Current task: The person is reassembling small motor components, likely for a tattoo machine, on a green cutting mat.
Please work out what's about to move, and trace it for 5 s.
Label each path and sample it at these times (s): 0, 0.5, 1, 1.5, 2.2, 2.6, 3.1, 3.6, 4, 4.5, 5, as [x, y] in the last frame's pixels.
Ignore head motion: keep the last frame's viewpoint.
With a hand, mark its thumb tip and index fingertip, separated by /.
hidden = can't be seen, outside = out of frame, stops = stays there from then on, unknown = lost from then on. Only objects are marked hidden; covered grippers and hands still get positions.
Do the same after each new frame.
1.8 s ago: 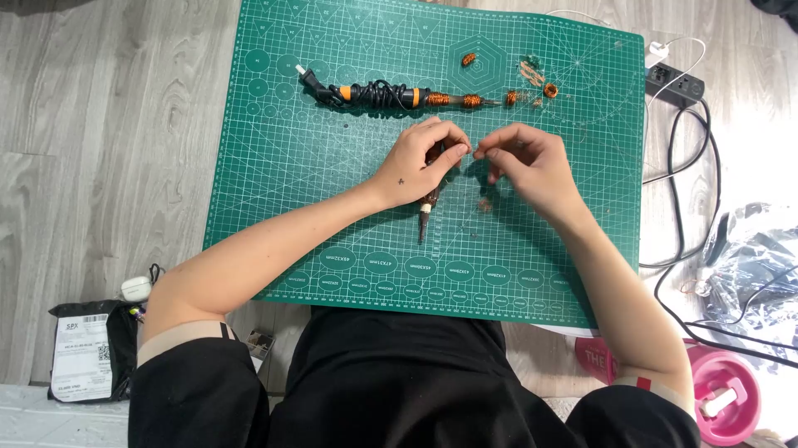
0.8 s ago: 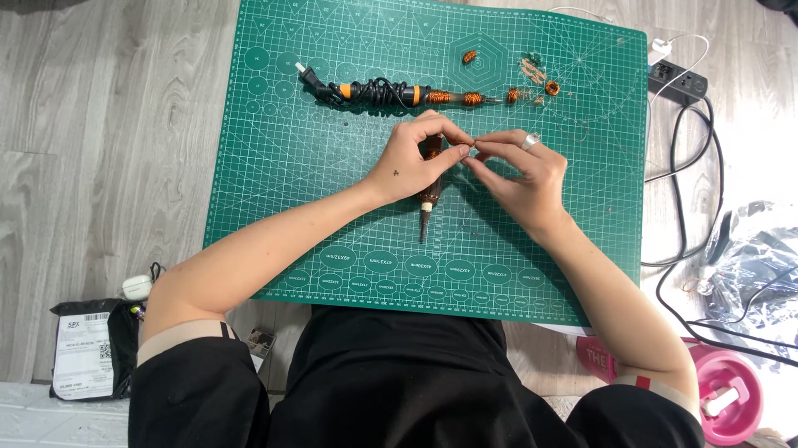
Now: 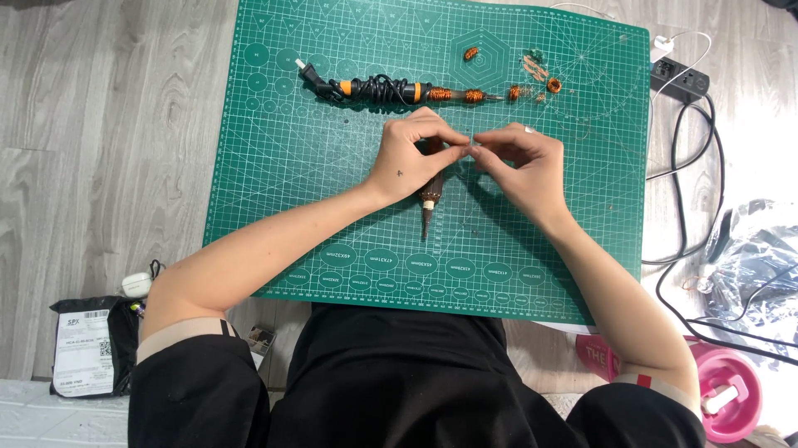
thin copper wire: [473, 144] [479, 146] [484, 139] [484, 133] [476, 137] [464, 150] [466, 148] [476, 141] [478, 139] [475, 150] [478, 144]
right hand: [471, 152]/[475, 139] [493, 137]/[487, 136] [500, 147]/[503, 126] [504, 140]/[509, 122] [537, 128]/[531, 121] [464, 162]/[465, 160] [467, 166]/[463, 162] [485, 143]/[477, 138] [489, 139]/[482, 135] [479, 154]/[475, 150] [499, 146]/[487, 144]

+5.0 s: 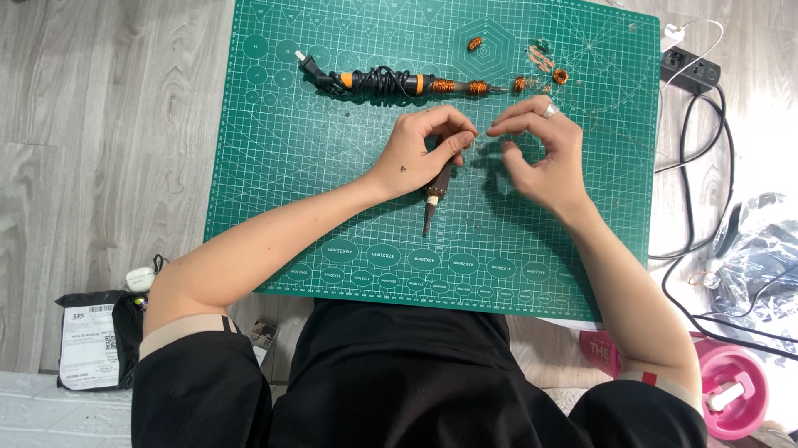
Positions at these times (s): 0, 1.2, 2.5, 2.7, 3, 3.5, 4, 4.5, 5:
left hand: [470, 135]/[477, 140] [471, 142]/[474, 127] [469, 147]/[476, 146] [468, 142]/[475, 136] [465, 142]/[479, 135] [467, 138]/[480, 128] [468, 118]/[476, 121] [465, 121]/[471, 120] [465, 120]/[468, 123]
right hand: [503, 137]/[490, 135] [487, 149]/[498, 128] [491, 144]/[491, 137] [490, 143]/[490, 137] [493, 137]/[493, 138] [492, 138]/[492, 139] [498, 137]/[492, 127] [499, 135]/[493, 125] [491, 134]/[485, 132]

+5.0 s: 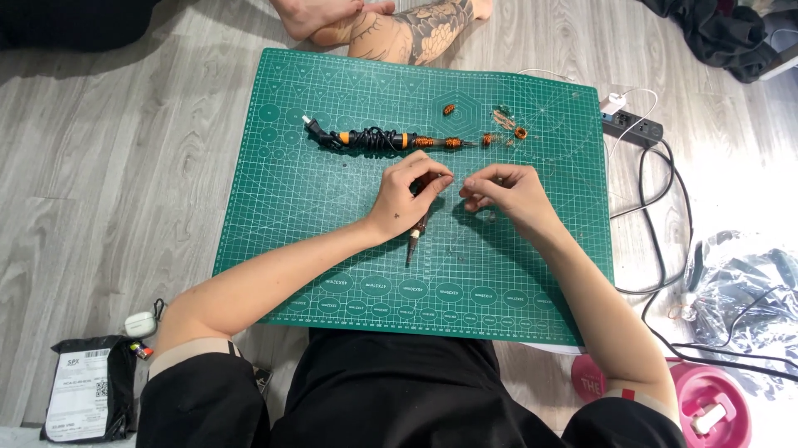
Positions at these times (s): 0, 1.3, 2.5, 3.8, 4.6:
left hand: [448, 173]/[451, 176] [450, 172]/[452, 182] [458, 187]/[460, 187] [452, 178]/[456, 179] [451, 177]/[454, 179]

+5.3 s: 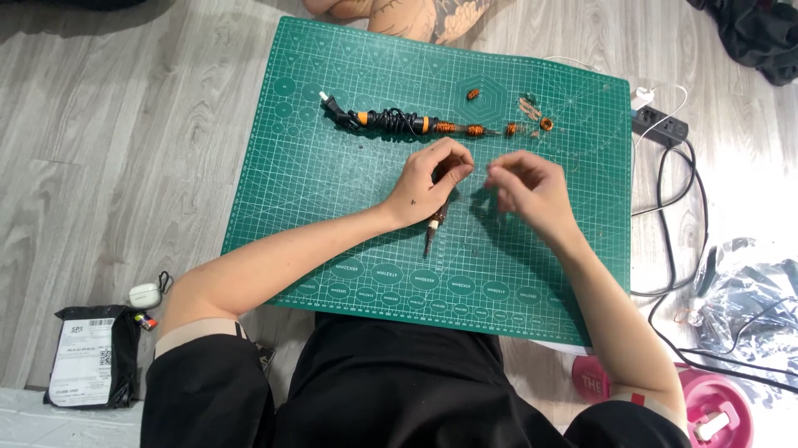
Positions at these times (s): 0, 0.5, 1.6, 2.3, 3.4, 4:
thin copper wire: [481, 169] [483, 173] [487, 184] [475, 183] stops
left hand: [473, 163]/[473, 166] [475, 168]/[476, 170] [471, 190]/[474, 188] [465, 187]/[467, 186] stops
right hand: [492, 170]/[488, 170] [493, 168]/[493, 178] [496, 173]/[497, 181] [483, 185]/[483, 182] [484, 183]/[488, 179] [486, 179]/[495, 175]

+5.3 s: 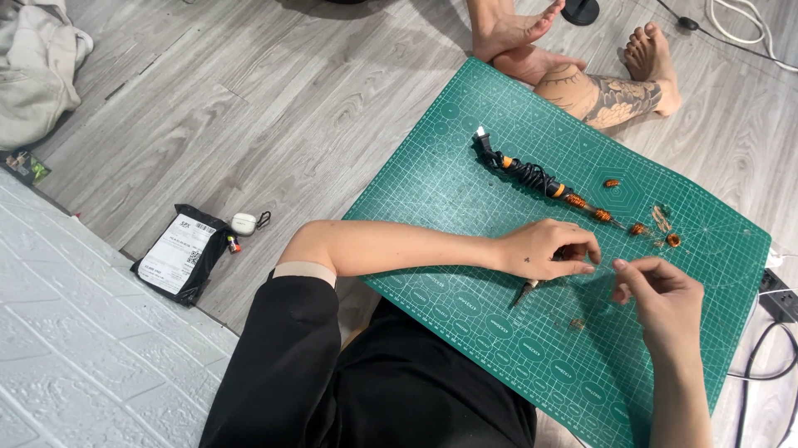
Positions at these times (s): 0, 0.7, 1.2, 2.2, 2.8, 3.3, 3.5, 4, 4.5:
left hand: [589, 272]/[591, 264] [593, 259]/[599, 258] [584, 254]/[601, 257] [592, 256]/[591, 253] [591, 258]/[590, 254] [590, 257]/[593, 254] [591, 255]/[592, 254] [594, 263]/[593, 260] [587, 267]/[611, 242]
right hand: [618, 267]/[620, 272] [598, 275]/[606, 261] [596, 272]/[605, 266] [606, 267]/[607, 265] [601, 266]/[600, 262] [599, 266]/[601, 260] [589, 275]/[604, 257] [597, 265]/[603, 254] [619, 261]/[619, 253]

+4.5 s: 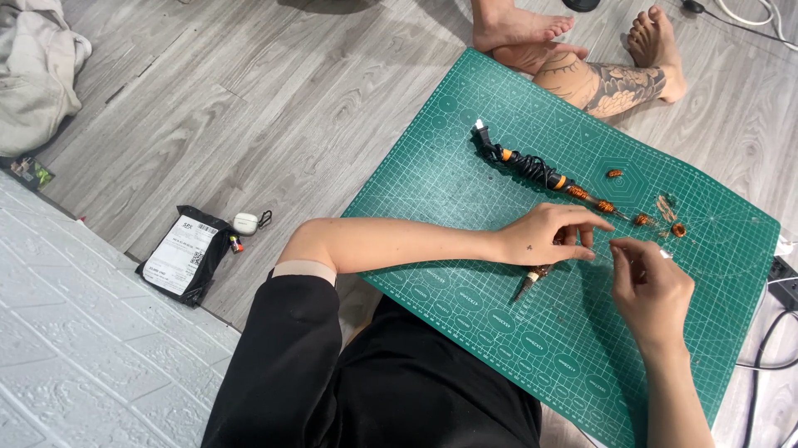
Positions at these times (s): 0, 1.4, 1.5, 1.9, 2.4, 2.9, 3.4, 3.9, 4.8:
thin copper wire: [608, 245] [604, 244] [606, 246] [604, 254] [604, 251] [605, 251] [602, 257] [597, 263] [607, 255]
left hand: [587, 258]/[611, 233] [596, 240]/[609, 234] [597, 242]/[611, 236] [600, 242]/[611, 237] [596, 240]/[613, 238] [599, 249]/[611, 247] [591, 258]/[601, 257] [592, 258]/[599, 261] [595, 244]/[607, 249]
right hand: [620, 252]/[619, 244] [616, 263]/[610, 255] [622, 259]/[615, 252] [609, 265]/[607, 260] [608, 260]/[607, 256] [608, 262]/[609, 253] [608, 261]/[611, 257] [593, 267]/[599, 272] [607, 263]/[618, 249]

